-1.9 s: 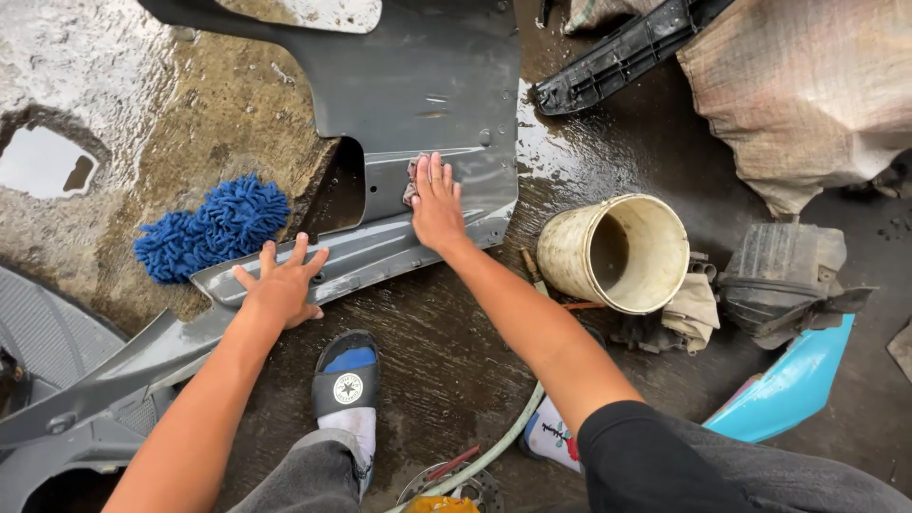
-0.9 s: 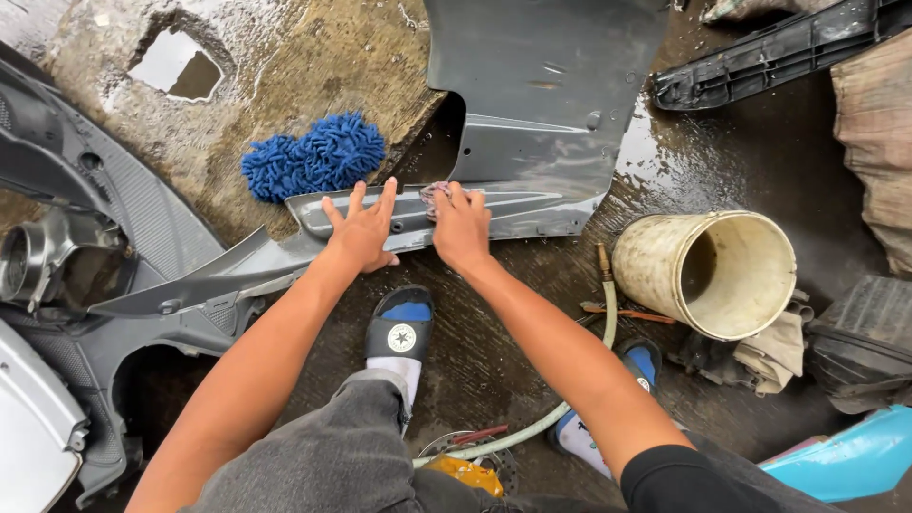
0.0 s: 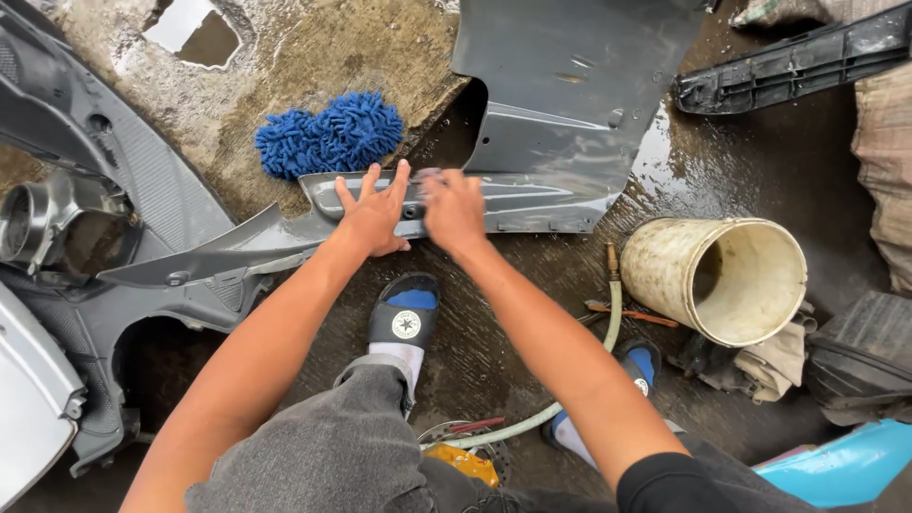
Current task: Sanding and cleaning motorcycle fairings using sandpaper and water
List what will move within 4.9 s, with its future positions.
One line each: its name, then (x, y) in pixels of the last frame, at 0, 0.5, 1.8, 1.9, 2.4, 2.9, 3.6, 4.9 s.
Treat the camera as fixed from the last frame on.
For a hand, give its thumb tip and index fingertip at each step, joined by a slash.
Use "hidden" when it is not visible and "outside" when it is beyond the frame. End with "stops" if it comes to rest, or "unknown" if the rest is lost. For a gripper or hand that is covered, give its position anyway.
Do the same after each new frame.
small crumpled pinkish sandpaper: (430, 182) (512, 188) (517, 180) (559, 177) (546, 209) (520, 207) (455, 215) hidden
left hand: (402, 247)/(399, 167) (403, 248)/(408, 177) (399, 244)/(405, 181) (401, 243)/(405, 181) (404, 241)/(407, 179) (404, 242)/(406, 179) (407, 240)/(409, 178) (390, 235)/(376, 220)
right hand: (429, 200)/(423, 185) (513, 204)/(507, 184) (522, 197)/(507, 176) (562, 195)/(548, 176) (571, 223)/(543, 215) (529, 217)/(516, 198) (468, 226)/(450, 217) (693, 261)/(687, 253)

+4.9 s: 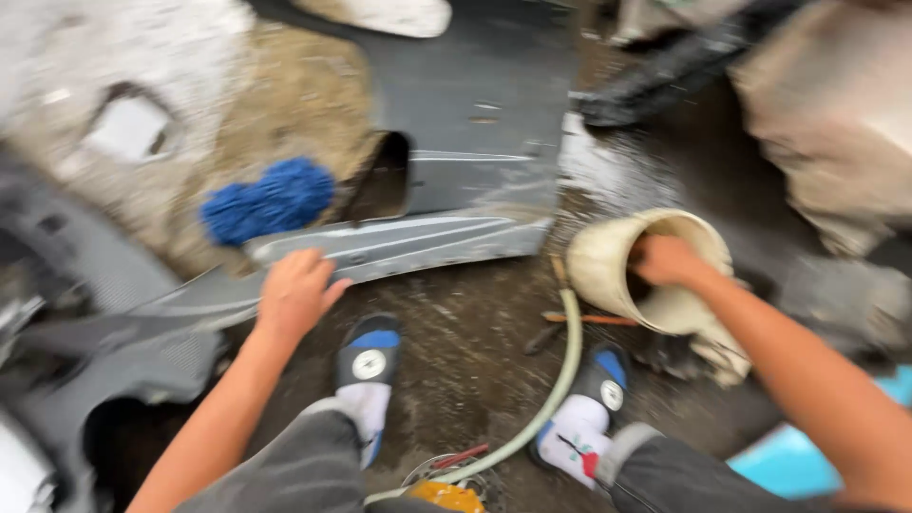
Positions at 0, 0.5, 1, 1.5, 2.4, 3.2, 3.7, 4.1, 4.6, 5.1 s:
dark gray motorcycle fairing panel: (456, 157) (447, 158) (455, 144) (456, 139) (462, 141) (467, 143) (472, 133) (481, 141) (470, 146) (438, 164)
small crumpled pinkish sandpaper: hidden (453, 215) (275, 246) (281, 238) (283, 238) (280, 240) (292, 240) (337, 224) (292, 247) (313, 273)
left hand: (345, 282)/(329, 271) (291, 290)/(258, 281) (272, 288)/(276, 289) (291, 280)/(284, 276) (276, 284)/(280, 286) (281, 281)/(282, 282) (289, 281)/(295, 282) (289, 276)/(298, 280) (287, 276)/(286, 277) (77, 294)/(129, 268)
right hand: (643, 269)/(638, 262) (477, 230)/(452, 220) (285, 263)/(271, 246) (292, 256)/(280, 244) (289, 258)/(283, 239) (291, 255)/(271, 250) (302, 257)/(295, 245) (333, 253)/(326, 230) (305, 275)/(282, 269) (330, 285)/(306, 278)

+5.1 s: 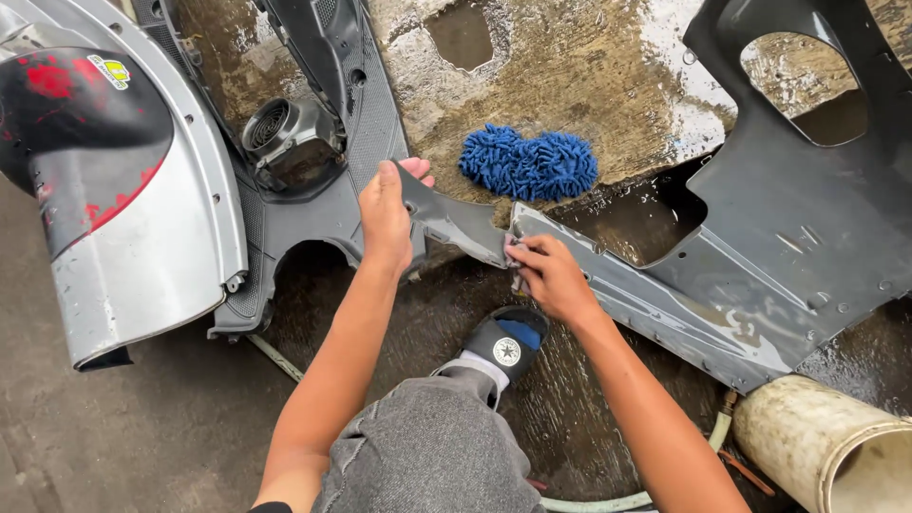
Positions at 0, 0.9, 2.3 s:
dark gray motorcycle fairing panel: (744, 251) (755, 250) (740, 282)
small crumpled pinkish sandpaper: (514, 252) (401, 139) (872, 446)
left hand: (381, 162)/(415, 163) (365, 148)/(414, 138) (521, 264)/(534, 255)
right hand: (520, 271)/(507, 253) (404, 157)/(388, 154) (856, 455)/(856, 438)

